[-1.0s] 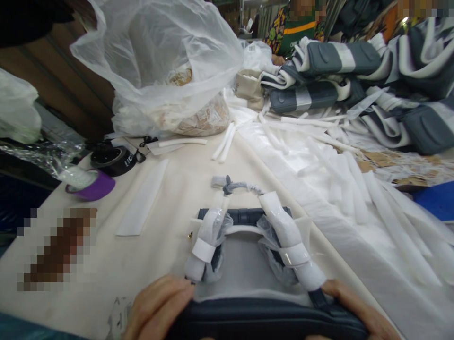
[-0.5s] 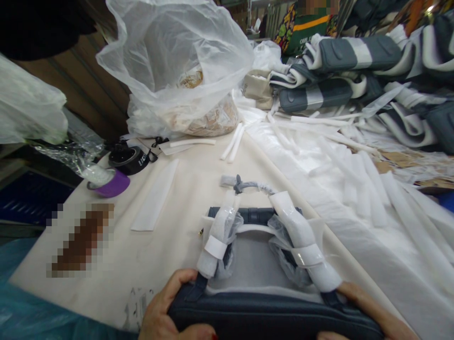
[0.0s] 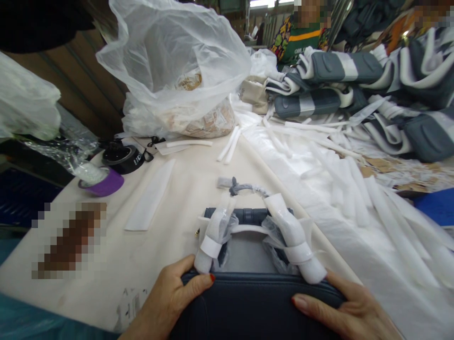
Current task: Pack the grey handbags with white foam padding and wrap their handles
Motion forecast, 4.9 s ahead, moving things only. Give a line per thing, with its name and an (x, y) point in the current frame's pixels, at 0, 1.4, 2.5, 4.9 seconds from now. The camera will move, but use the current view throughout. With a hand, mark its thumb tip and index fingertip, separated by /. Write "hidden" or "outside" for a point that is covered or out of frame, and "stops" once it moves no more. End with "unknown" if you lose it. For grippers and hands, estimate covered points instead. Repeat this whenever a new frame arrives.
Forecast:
grey handbag with wrapped handles: (254, 283) (255, 304) (251, 283) (253, 222)
left hand: (215, 272)/(208, 278) (217, 267)/(220, 257) (215, 261)/(214, 241) (252, 196)/(255, 204)

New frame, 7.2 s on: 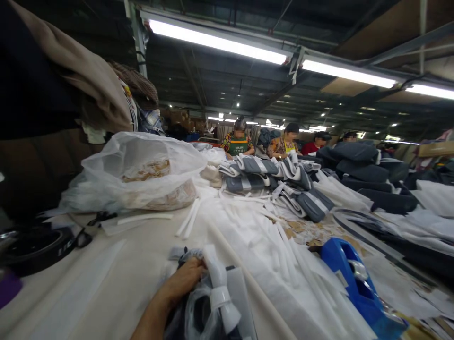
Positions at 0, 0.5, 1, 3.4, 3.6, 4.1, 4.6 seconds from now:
grey handbag with wrapped handles: (202, 312) (205, 301) (208, 292) hidden hidden outside outside
thin white foam wrapping strip: hidden hidden hidden hidden hidden (190, 242) (175, 264)

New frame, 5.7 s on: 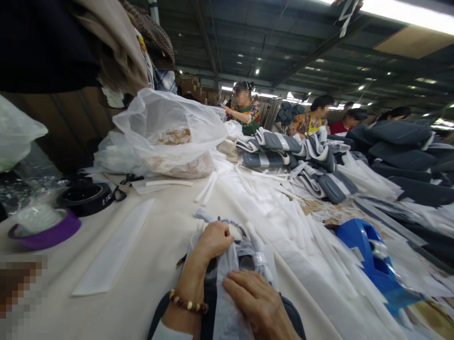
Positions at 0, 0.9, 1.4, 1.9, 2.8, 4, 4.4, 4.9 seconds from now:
thin white foam wrapping strip: (227, 293) (225, 293) (227, 285) (226, 286) (226, 296) (225, 313) (225, 335) (227, 332)
left hand: (228, 238)/(231, 243) (228, 243)/(240, 242) (230, 246)/(238, 246) (231, 247)/(236, 249) (242, 241)/(235, 244) (238, 229)/(234, 235) (220, 312)/(239, 298) outside
right hand: (234, 302)/(222, 283) (226, 299)/(220, 279) (232, 288)/(222, 273) (230, 285)/(220, 271) (239, 315)/(223, 301) outside outside outside

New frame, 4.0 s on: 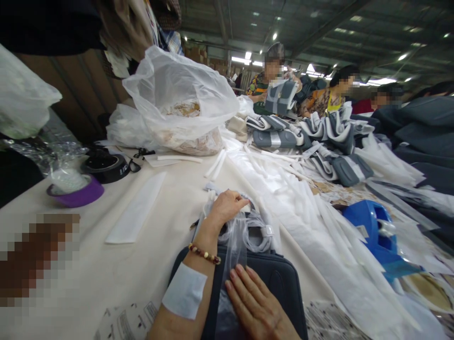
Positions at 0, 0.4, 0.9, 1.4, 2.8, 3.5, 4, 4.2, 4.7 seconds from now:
grey handbag with wrapped handles: (238, 274) (238, 274) (238, 274) (238, 274) (237, 270) (245, 282) (249, 288) stops
thin white foam wrapping strip: (234, 264) (234, 279) (236, 278) (237, 278) (243, 303) (250, 309) (249, 302) stops
left hand: (247, 201)/(243, 206) (231, 262)/(247, 254) (225, 313)/(240, 285) outside/(238, 288) (231, 331)/(241, 280) (244, 336)/(250, 289) (244, 338)/(246, 296) (234, 338)/(243, 296) (227, 328)/(240, 299)
right hand: (241, 306)/(225, 286) (240, 316)/(225, 286) outside/(232, 320) outside/(229, 326) outside (281, 309)/(255, 295) (261, 313)/(246, 310) (263, 325)/(251, 326) outside

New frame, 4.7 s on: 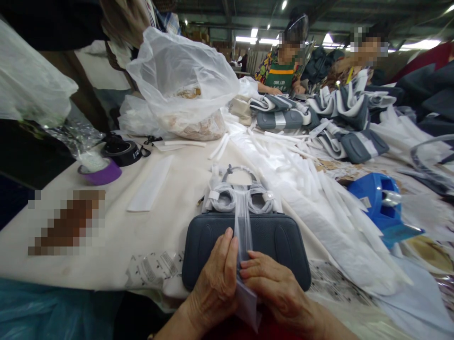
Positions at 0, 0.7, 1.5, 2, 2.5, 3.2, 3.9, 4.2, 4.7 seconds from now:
grey handbag with wrapped handles: (245, 239) (245, 239) (244, 238) (238, 232) stops
thin white foam wrapping strip: (244, 247) (244, 248) (247, 246) (248, 238) (250, 240) (249, 241) (248, 242) (245, 252) (246, 258)
left hand: (228, 270)/(235, 243) (227, 280)/(245, 254) (244, 244)/(248, 222) (246, 244)/(249, 221) (246, 243)/(248, 220) (251, 243)/(247, 217) (245, 243)/(248, 221) (244, 243)/(249, 221) (249, 245)/(248, 223)
right hand: (254, 288)/(242, 292) (251, 300)/(240, 303) (259, 275)/(243, 273) (244, 202)/(241, 206) (245, 201)/(239, 204) unknown

